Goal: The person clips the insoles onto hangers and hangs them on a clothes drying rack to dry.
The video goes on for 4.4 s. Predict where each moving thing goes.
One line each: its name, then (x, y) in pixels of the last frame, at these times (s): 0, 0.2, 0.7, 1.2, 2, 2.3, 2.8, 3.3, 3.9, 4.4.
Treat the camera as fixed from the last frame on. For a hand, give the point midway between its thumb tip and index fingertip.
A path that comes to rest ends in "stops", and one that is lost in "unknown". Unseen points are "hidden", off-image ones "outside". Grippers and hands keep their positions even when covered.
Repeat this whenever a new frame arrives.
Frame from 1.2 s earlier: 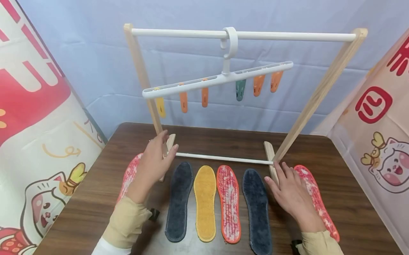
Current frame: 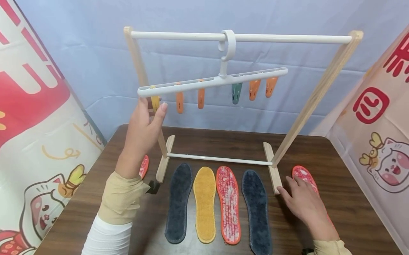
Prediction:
red and white patterned insole: (307, 181) (307, 181) (307, 181) (307, 199) (303, 199) (299, 200) (289, 200) (285, 201) (269, 199) (260, 206)
right hand: (286, 182) (293, 185) (305, 192) (313, 196) (317, 202) (316, 200) (308, 198) (300, 197) (289, 194) (282, 192)

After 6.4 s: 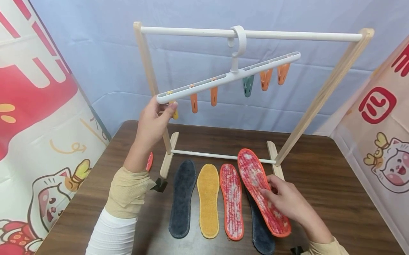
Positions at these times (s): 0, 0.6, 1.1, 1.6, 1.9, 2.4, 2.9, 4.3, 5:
red and white patterned insole: (262, 193) (254, 192) (245, 191) (238, 190) (234, 188) (228, 186) (222, 186) (209, 182) (206, 180)
right hand: (264, 185) (256, 187) (248, 187) (241, 186) (237, 184) (233, 183) (226, 182) (214, 179) (210, 178)

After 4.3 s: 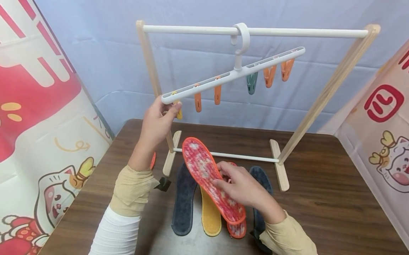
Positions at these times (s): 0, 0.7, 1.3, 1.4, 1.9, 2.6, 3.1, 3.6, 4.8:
red and white patterned insole: (212, 181) (209, 178) (207, 173) (206, 173) (204, 172) (201, 168) (201, 167) (196, 164) (189, 161)
right hand: (216, 178) (213, 176) (211, 171) (211, 171) (210, 169) (207, 165) (206, 165) (202, 162) (194, 159)

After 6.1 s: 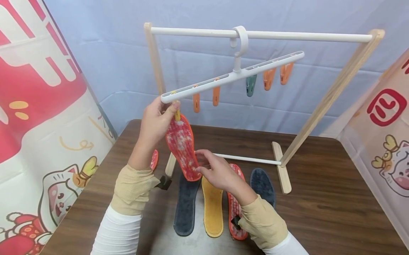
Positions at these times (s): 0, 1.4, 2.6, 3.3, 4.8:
right hand: (200, 160) (213, 171) (235, 182) (249, 188) (270, 194)

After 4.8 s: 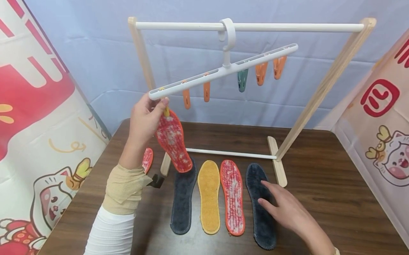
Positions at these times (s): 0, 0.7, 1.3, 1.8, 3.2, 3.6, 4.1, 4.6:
right hand: (264, 189) (269, 191) (270, 195) (271, 199) (270, 205) (270, 205) (271, 207) (271, 203)

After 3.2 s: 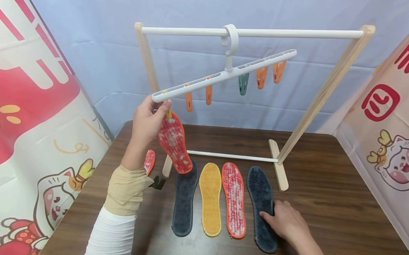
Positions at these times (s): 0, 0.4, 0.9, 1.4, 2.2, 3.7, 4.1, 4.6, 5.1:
dark gray plush insole: (262, 208) (262, 208) (262, 207) (262, 208) (263, 205) (257, 205) (255, 204) (253, 204) (250, 202)
right hand: (271, 208) (271, 208) (272, 210) (272, 206) (271, 202) (264, 201) (263, 200) (261, 199) (258, 197)

